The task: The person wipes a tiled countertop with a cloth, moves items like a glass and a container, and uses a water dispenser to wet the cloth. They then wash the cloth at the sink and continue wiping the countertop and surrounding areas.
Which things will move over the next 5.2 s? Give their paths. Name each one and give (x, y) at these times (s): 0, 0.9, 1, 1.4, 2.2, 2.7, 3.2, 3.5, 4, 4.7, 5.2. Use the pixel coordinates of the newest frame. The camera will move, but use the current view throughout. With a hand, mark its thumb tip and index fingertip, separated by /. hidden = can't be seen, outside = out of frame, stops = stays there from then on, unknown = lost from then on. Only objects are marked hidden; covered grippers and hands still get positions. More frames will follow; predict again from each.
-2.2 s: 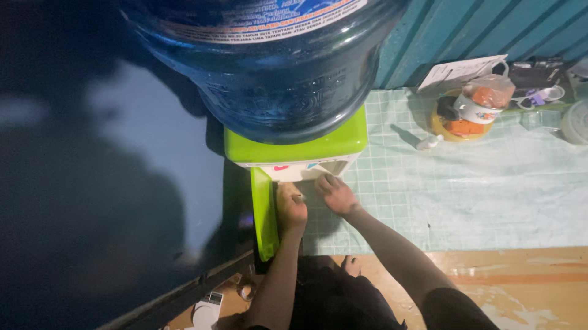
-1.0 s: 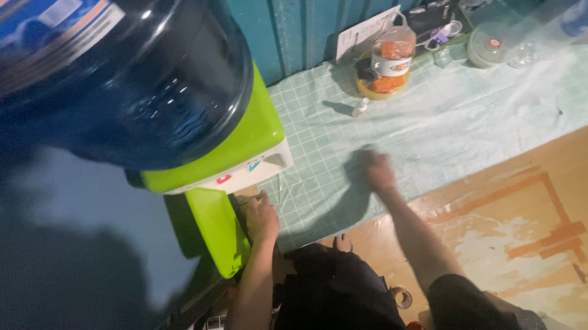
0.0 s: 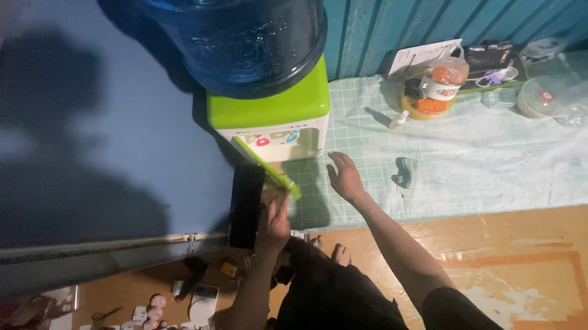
grey-green wiping cloth: (406, 171) (406, 171) (406, 171) (384, 158) (330, 111) (373, 124) (323, 94) (373, 88) (352, 95) (352, 104) (354, 126)
green water dispenser door: (268, 169) (272, 151) (276, 145) stops
left hand: (281, 216)/(285, 193) (306, 180)/(299, 155) (312, 184)/(306, 162) (324, 192)/(310, 170) (325, 176)/(329, 160) (325, 166)/(329, 151) (321, 177)/(328, 159) (325, 167)/(329, 154) (325, 166)/(327, 152) (324, 166)/(327, 153) (326, 166)/(331, 149)
right hand: (330, 166)/(330, 154) (362, 166)/(368, 154) (381, 172)/(394, 160) (379, 167)/(379, 159) (327, 133)/(325, 118) (374, 146)/(372, 135) (324, 120)/(322, 106) (365, 118)/(371, 102) (353, 115)/(353, 109) (349, 118)/(347, 112) (354, 149)/(347, 141)

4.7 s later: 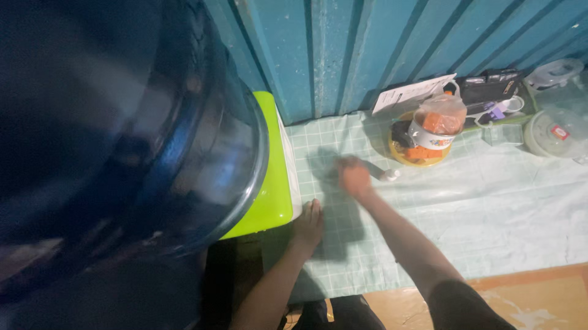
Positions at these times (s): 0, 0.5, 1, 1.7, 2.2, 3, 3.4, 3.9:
grey-green wiping cloth: (342, 166) (345, 192) (329, 210) (354, 234) (467, 249) (500, 269) (380, 233) (502, 244)
left hand: (316, 222)/(318, 207) (318, 224)/(322, 207) (314, 229)/(319, 210) (318, 231)/(325, 211) (315, 239)/(327, 211) (314, 246)/(327, 211) (344, 264)/(340, 214) (351, 268)/(345, 216)
right hand: (340, 168)/(337, 161) (347, 205)/(339, 196) (330, 223)/(327, 210) (330, 249)/(327, 232) (463, 255)/(466, 242) (494, 273)/(496, 262) (365, 245)/(361, 229) (496, 254)/(500, 241)

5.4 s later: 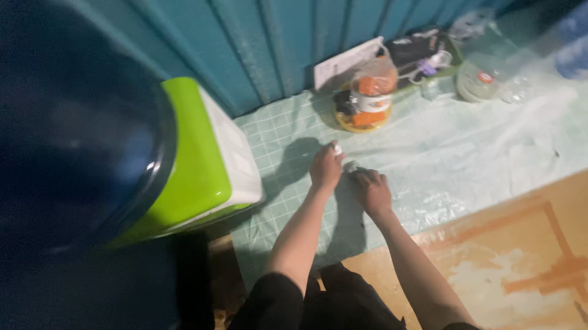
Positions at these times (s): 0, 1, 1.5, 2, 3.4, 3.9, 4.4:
grey-green wiping cloth: (356, 171) (369, 178) (355, 174) (258, 145) (397, 191) (287, 199) (351, 205)
small white bottle: (336, 150) (249, 218) (245, 211) stops
left hand: (343, 156)/(335, 143) (258, 224)/(247, 220) (292, 234)/(273, 203) (292, 233)/(275, 202) (295, 228)/(273, 196) (286, 225)/(273, 200) (297, 233)/(276, 198)
right hand: (361, 186)/(356, 174) (265, 221)/(263, 205) (362, 178)/(363, 170) (269, 155)/(259, 142) (395, 203)/(402, 182) (294, 205)/(290, 192) (357, 204)/(358, 193)

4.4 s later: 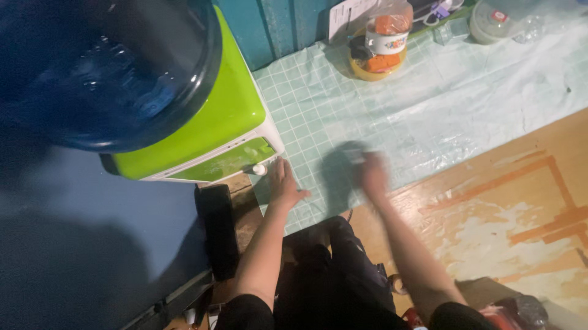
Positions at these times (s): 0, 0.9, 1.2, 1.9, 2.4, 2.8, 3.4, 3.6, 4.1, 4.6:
grey-green wiping cloth: (361, 159) (349, 152) (362, 142) (320, 132) (468, 145) (311, 129) (409, 117) (309, 123) (423, 105) (288, 92)
left hand: (308, 194)/(284, 162) (305, 204)/(295, 161) (308, 205)/(299, 158) (312, 165)/(300, 133) (317, 171)/(306, 127) (307, 162)/(299, 126) (317, 173)/(297, 127) (311, 169)/(298, 133) (316, 173)/(296, 124) (307, 162)/(298, 130)
right hand: (365, 161)/(365, 150) (338, 165)/(336, 154) (357, 157)/(358, 146) (322, 147)/(317, 137) (443, 159)/(461, 141) (319, 146)/(315, 133) (404, 127)/(415, 109) (313, 133)/(308, 119) (403, 126)/(417, 107) (293, 108)/(284, 97)

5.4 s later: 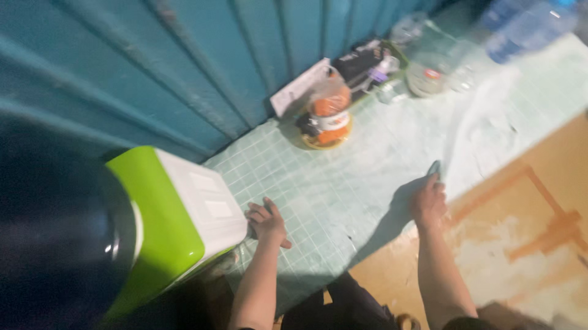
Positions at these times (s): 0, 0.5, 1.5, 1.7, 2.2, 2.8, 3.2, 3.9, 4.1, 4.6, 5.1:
grey-green wiping cloth: (434, 171) (316, 215) (381, 218) (420, 210) (284, 251) (324, 212) (351, 185) (290, 186) (376, 164) (363, 166) (441, 177)
left hand: (289, 246)/(263, 197) (286, 248)/(261, 197) (308, 277)/(278, 239) (311, 285)/(273, 252) (295, 305)/(258, 277) (294, 304)/(276, 255) (295, 310)/(280, 253) (293, 247)/(281, 204) (296, 261)/(279, 208) (314, 235)/(299, 190) (311, 234)/(303, 186)
right hand: (416, 192)/(433, 176) (323, 228)/(317, 215) (387, 232)/(384, 222) (412, 222)/(417, 206) (298, 265)/(290, 250) (331, 224)/(330, 208) (356, 203)/(357, 188) (301, 201)/(293, 184) (370, 173)/(376, 159) (362, 175)/(369, 166) (429, 197)/(441, 181)

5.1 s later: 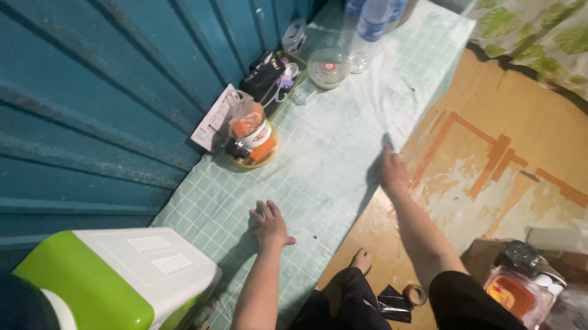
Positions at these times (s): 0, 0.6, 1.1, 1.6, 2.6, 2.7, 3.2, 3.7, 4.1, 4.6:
grey-green wiping cloth: (387, 145) (460, 178) (586, 160) outside outside outside outside outside outside outside
left hand: (293, 242)/(268, 200) (392, 212)/(374, 192) (584, 147)/(572, 146) outside outside outside outside outside outside outside
right hand: (384, 165)/(388, 148) (476, 184)/(470, 174) outside/(583, 161) outside outside outside outside outside outside outside

